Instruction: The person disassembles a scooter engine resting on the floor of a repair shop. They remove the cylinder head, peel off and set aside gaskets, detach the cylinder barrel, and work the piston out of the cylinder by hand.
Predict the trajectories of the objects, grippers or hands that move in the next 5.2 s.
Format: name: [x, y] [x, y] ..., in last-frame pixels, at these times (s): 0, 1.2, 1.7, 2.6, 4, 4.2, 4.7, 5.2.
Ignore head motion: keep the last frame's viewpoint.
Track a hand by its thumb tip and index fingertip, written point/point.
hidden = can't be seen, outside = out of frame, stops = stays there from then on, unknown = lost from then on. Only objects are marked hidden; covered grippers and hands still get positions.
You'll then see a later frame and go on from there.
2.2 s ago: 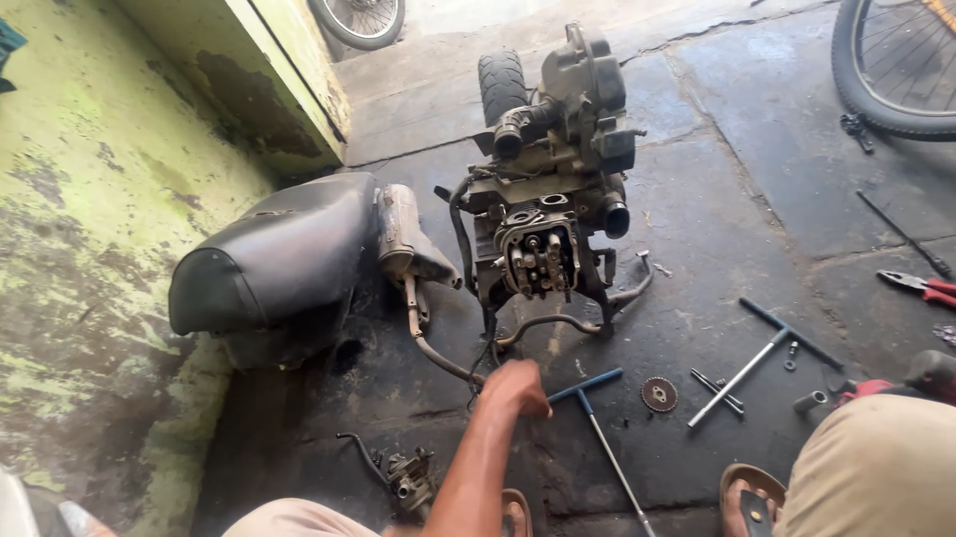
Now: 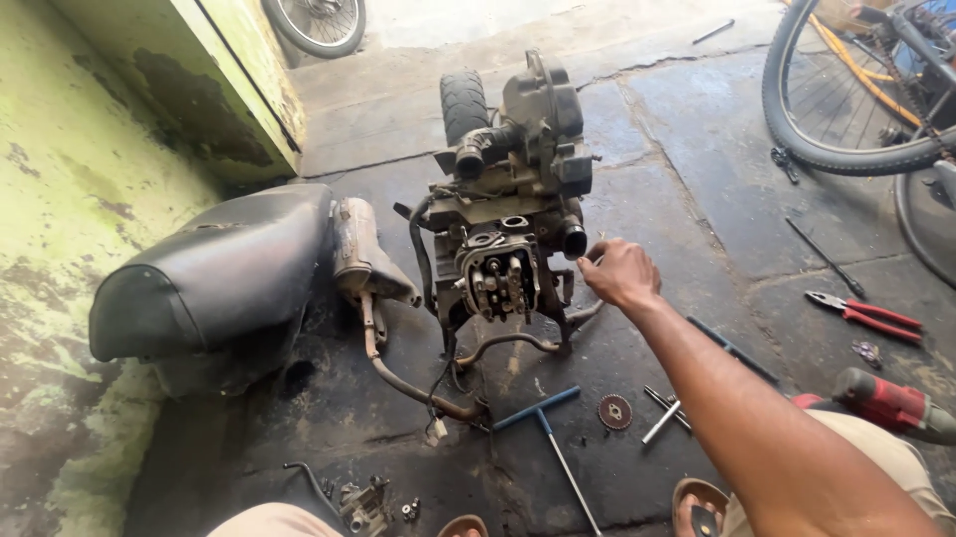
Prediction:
metal cylinder head: [500, 277] [500, 274] [501, 277] [498, 288] [516, 390] [517, 398] [521, 405] [523, 383]
right hand: [579, 263]/[588, 262] [507, 232]/[496, 269] [509, 236]/[496, 272] [512, 247]/[495, 281] [535, 334]/[523, 373] [537, 350]/[519, 383] [542, 370]/[524, 396] [546, 362]/[536, 361]

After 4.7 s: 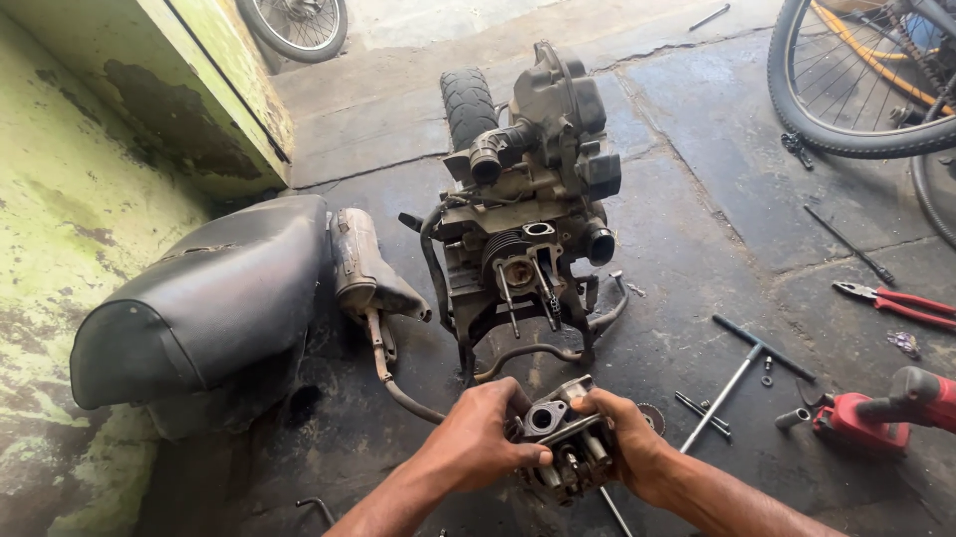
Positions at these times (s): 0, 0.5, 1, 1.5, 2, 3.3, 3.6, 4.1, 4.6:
metal cylinder head: [566, 443] [561, 416] [547, 410] [546, 409] [563, 421] [684, 339] [687, 333] [698, 334] [706, 336]
left hand: [546, 460]/[520, 416] [556, 460]/[529, 410] [543, 452]/[520, 401] [543, 445]/[525, 400] [522, 457]/[515, 402] [520, 437]/[508, 394] [519, 434]/[502, 399] [495, 431]/[497, 414] [500, 431]/[492, 420]
right hand: [583, 399]/[561, 425] [589, 393]/[571, 387] [585, 390]/[576, 373] [586, 390]/[575, 373] [594, 396]/[581, 402] [704, 319]/[692, 326] [709, 317]/[699, 329] [722, 315]/[704, 330] [739, 319]/[704, 329]

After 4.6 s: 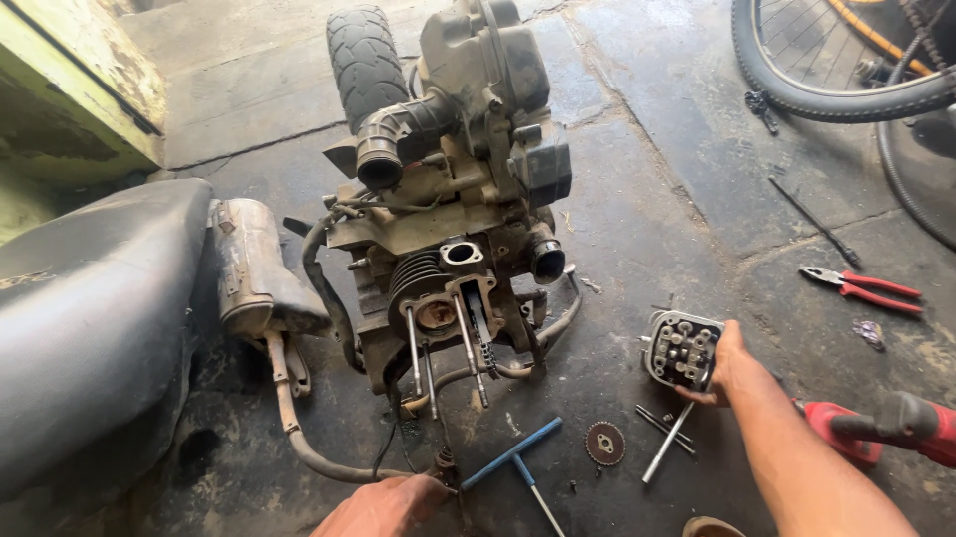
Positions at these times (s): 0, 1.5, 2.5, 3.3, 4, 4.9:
metal cylinder head: [684, 352] [705, 346] stops
stack of thin metal gaskets: [447, 310] [447, 310] [447, 310] [458, 312] [454, 327] [455, 339]
left hand: [445, 516]/[436, 490] [442, 306]/[417, 283] [417, 278]/[424, 281] [421, 295]/[409, 272] [390, 333]/[406, 348] [422, 340]/[436, 316]
right hand: [716, 322]/[677, 333] [462, 251]/[468, 298] [456, 251]/[447, 295] [482, 255]/[485, 283] [502, 325]/[511, 296] [515, 335]/[508, 310]

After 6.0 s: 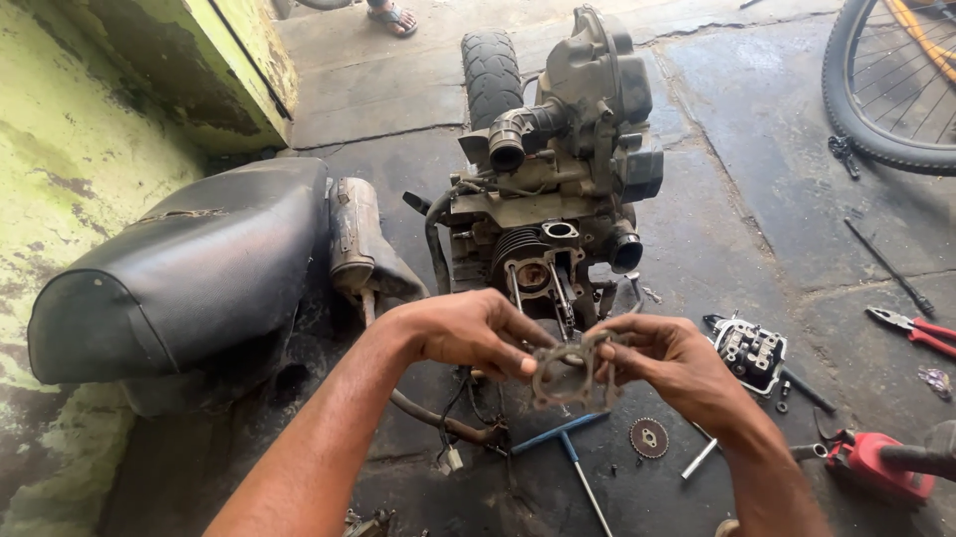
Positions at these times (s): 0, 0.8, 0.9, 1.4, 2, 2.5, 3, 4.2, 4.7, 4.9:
stack of thin metal gaskets: [575, 373] [793, 475] [793, 484] [764, 472] [787, 480] [790, 476] [786, 478] [791, 476] [651, 281] [588, 255]
left hand: [534, 371]/[555, 347] [469, 389]/[471, 375] [472, 386]/[473, 372] [467, 373]/[476, 357] [479, 366]/[475, 367] [483, 372]/[470, 373] [436, 391]/[411, 386] [453, 368]/[434, 355] [581, 295]/[539, 256] [558, 276]/[546, 279]
right hand: [610, 347]/[591, 339] [767, 457]/[767, 449] [769, 456]/[767, 448] [791, 473]/[787, 461] [692, 440]/[674, 440] [775, 475]/[784, 498] [776, 477]/[825, 529] [781, 470]/[802, 506] [658, 265]/[659, 241] [587, 238]/[590, 215]

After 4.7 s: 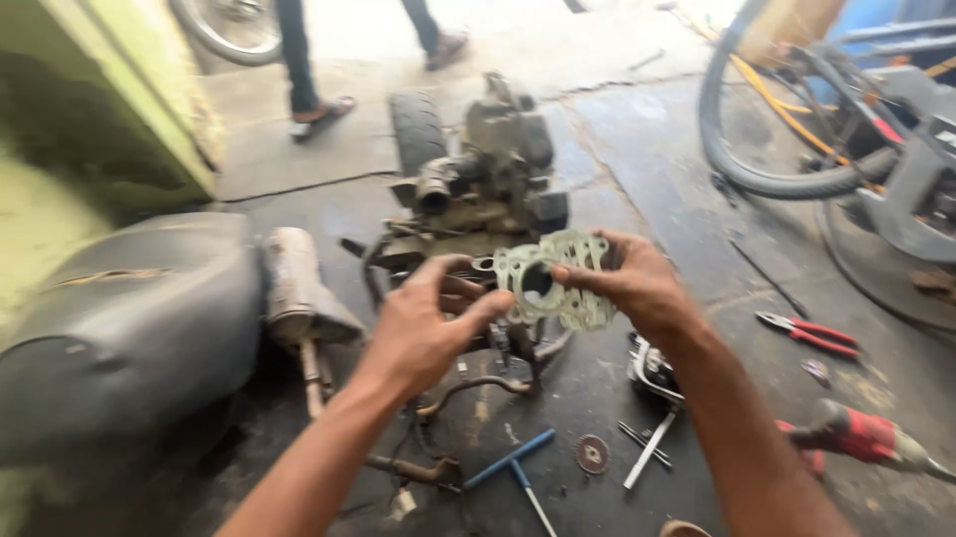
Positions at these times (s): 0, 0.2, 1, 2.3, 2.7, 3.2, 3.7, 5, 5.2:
stack of thin metal gaskets: [553, 280] [499, 262] [495, 293] [508, 303] [528, 291] [532, 261] [547, 279] [530, 261] [538, 261]
single thin metal gasket: hidden hidden hidden hidden [446, 281] [431, 358] [528, 295] hidden hidden
left hand: [503, 298]/[470, 272] [485, 286]/[479, 291] [453, 298]/[466, 290] [453, 292]/[453, 309] [400, 269]/[423, 273] [442, 276]/[448, 292] [465, 298]/[461, 289] [471, 263]/[460, 235] [473, 263]/[459, 234]
right hand: [564, 271]/[567, 253] [505, 254]/[510, 236] [537, 303]/[525, 291] [526, 306]/[509, 302] [537, 294]/[518, 290] [548, 279]/[542, 271] [554, 286]/[551, 280] [557, 289]/[564, 279] [549, 293]/[553, 283]

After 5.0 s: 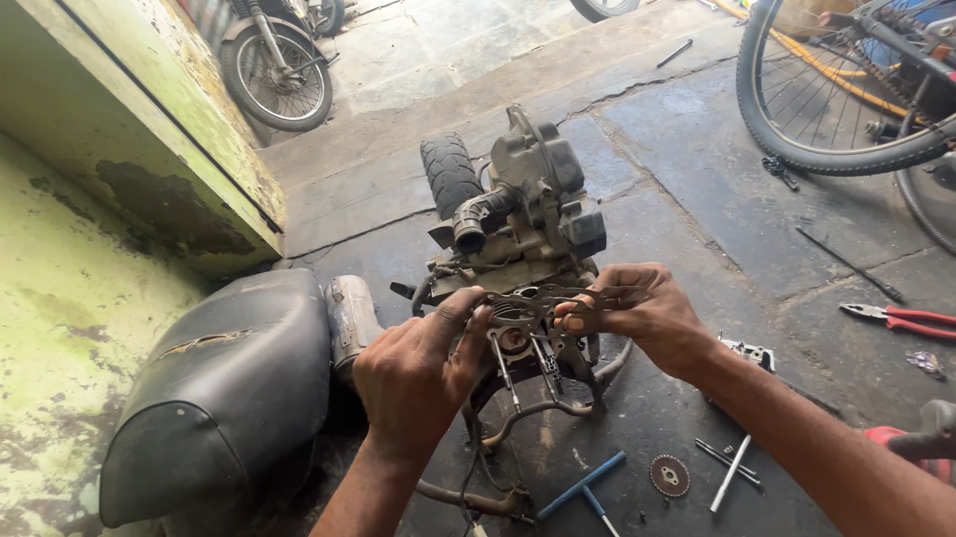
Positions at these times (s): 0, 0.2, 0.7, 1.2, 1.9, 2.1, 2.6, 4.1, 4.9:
stack of thin metal gaskets: [541, 309] [549, 308] [545, 302] [542, 315] [552, 331] [573, 302] [599, 263] [574, 317] [554, 335]
single thin metal gasket: hidden hidden hidden hidden hidden hidden [529, 342] [502, 440] [491, 441]
left hand: [487, 311]/[472, 286] [489, 311]/[472, 285] [499, 315]/[485, 294] [492, 331]/[481, 312] [503, 351]/[499, 336] [502, 353]/[497, 344] [497, 368]/[503, 347] [510, 334]/[524, 349] [499, 339]/[507, 351]
right hand: [581, 319]/[587, 309] [574, 325]/[577, 314] [570, 328]/[575, 313] [555, 339]/[546, 321] [547, 340]/[539, 336] [585, 295]/[571, 297] [620, 260]/[603, 259] [597, 293]/[580, 288] [574, 325]/[557, 322]

